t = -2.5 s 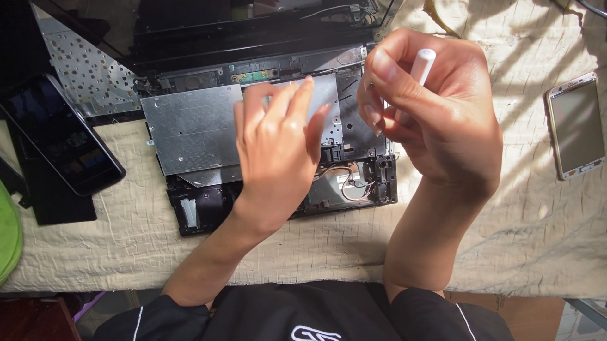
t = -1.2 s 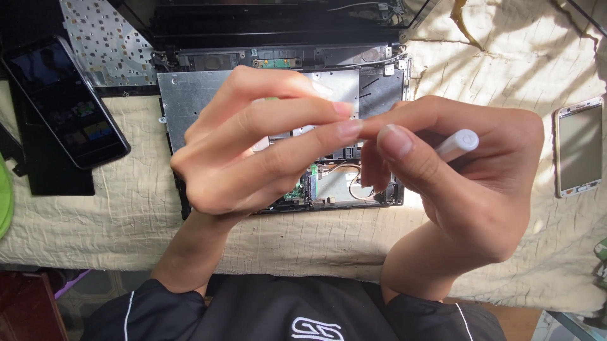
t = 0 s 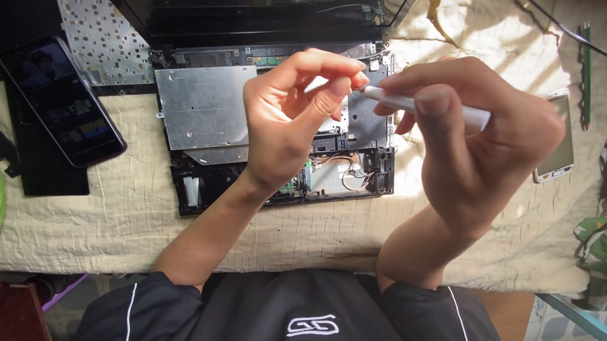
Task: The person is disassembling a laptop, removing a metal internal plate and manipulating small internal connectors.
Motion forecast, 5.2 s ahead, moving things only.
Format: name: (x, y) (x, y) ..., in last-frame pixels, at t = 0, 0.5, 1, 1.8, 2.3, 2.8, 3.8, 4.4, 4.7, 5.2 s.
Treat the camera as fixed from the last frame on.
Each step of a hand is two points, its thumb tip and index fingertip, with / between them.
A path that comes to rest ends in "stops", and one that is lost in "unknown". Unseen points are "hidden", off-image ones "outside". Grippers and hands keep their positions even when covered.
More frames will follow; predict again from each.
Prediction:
white precision screwdriver: (417, 106) (431, 142) (426, 150) (416, 174) (383, 163) (394, 176) (417, 192) (418, 209) (415, 199) (414, 201)
left hand: (350, 83)/(357, 74) (330, 107)/(355, 92) (329, 121)/(354, 104) (316, 148)/(345, 136) (289, 148)/(314, 134) (306, 146)/(321, 142) (353, 204)/(355, 187) (330, 223)/(330, 209) (329, 220)/(332, 201) (332, 216)/(329, 199)
right hand: (438, 89)/(394, 86) (451, 128)/(427, 108) (458, 145)/(412, 125) (442, 153)/(408, 145) (428, 142)/(373, 144) (435, 161)/(382, 153) (477, 162)/(399, 172) (475, 174)/(396, 181) (477, 160)/(397, 174) (463, 161)/(396, 176)

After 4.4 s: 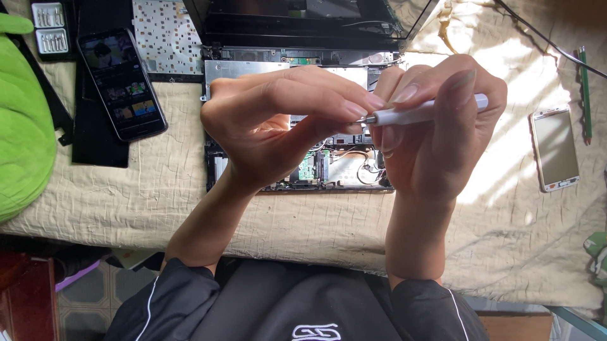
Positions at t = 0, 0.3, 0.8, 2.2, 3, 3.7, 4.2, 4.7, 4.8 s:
white precision screwdriver: (423, 112) (420, 105) (420, 106) (436, 138) (421, 138) (409, 122) (408, 120) (406, 156) (391, 151)
left hand: (355, 114)/(353, 115) (354, 112)/(355, 110) (356, 112)/(353, 106) (350, 120)/(354, 116) (333, 115)/(341, 124) (337, 114)/(340, 117) (337, 112)/(346, 120) (325, 77)/(316, 67) (315, 84)/(306, 77)
right hand: (465, 75)/(406, 110) (467, 66)/(407, 106) (457, 66)/(405, 106) (443, 133)/(421, 128) (427, 137)/(403, 124) (437, 104)/(394, 117) (432, 93)/(392, 116) (388, 134)/(398, 141) (329, 149)/(360, 152)

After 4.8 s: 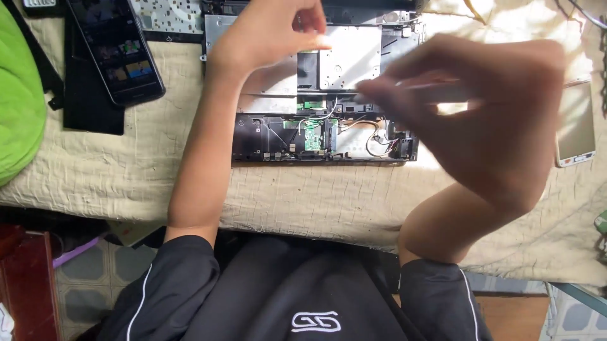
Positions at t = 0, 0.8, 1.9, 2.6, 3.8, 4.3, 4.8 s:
white precision screwdriver: (427, 92) (343, 65) (342, 67) (332, 62) hidden hidden hidden
left hand: (330, 41)/(320, 32) (318, 54)/(320, 37) (325, 50)/(319, 43) (308, 49)/(317, 46) (306, 48)/(316, 48) (311, 54)/(316, 49) (303, 51)/(315, 47)
right hand: (355, 91)/(390, 95) (321, 65)/(350, 74) (317, 67)/(343, 71) (314, 61)/(340, 65) (335, 67)/(334, 67) (333, 67)/(333, 72) (336, 70)/(329, 67)

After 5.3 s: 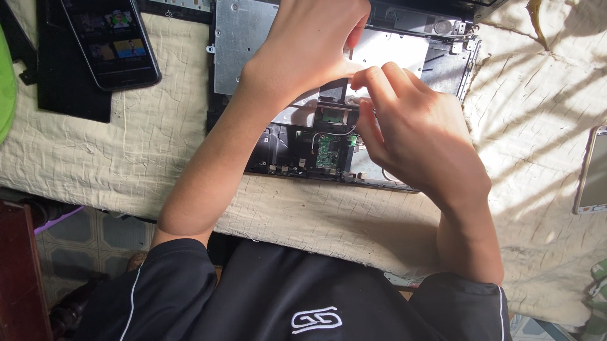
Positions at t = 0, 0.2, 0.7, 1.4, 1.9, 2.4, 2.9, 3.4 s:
left hand: (346, 66)/(341, 50) (349, 62)/(341, 48) (338, 56)/(342, 46) (346, 53)/(343, 50) (353, 61)/(339, 50) (335, 51)/(341, 47) (346, 67)/(338, 49) (352, 61)/(354, 31)
right hand: (364, 101)/(363, 92) (360, 92)/(369, 87) (359, 92)/(369, 91) (362, 106)/(362, 102) (349, 101)/(360, 91) (352, 106)/(356, 96) (357, 106)/(358, 98) (355, 86)/(371, 101)

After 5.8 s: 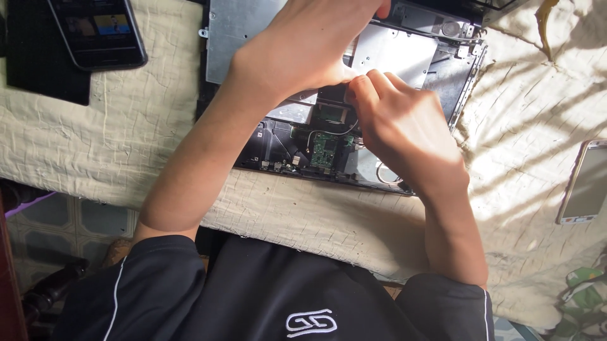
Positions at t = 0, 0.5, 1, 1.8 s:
white precision screwdriver: hidden hidden (452, 69) (436, 82)
left hand: (345, 56)/(371, 21) (362, 66)/(369, 19) (351, 74)/(386, 36) (336, 76)/(356, 63)
right hand: (362, 87)/(365, 102) (361, 90)/(365, 105) (434, 76)/(438, 73) (426, 88)/(434, 82)

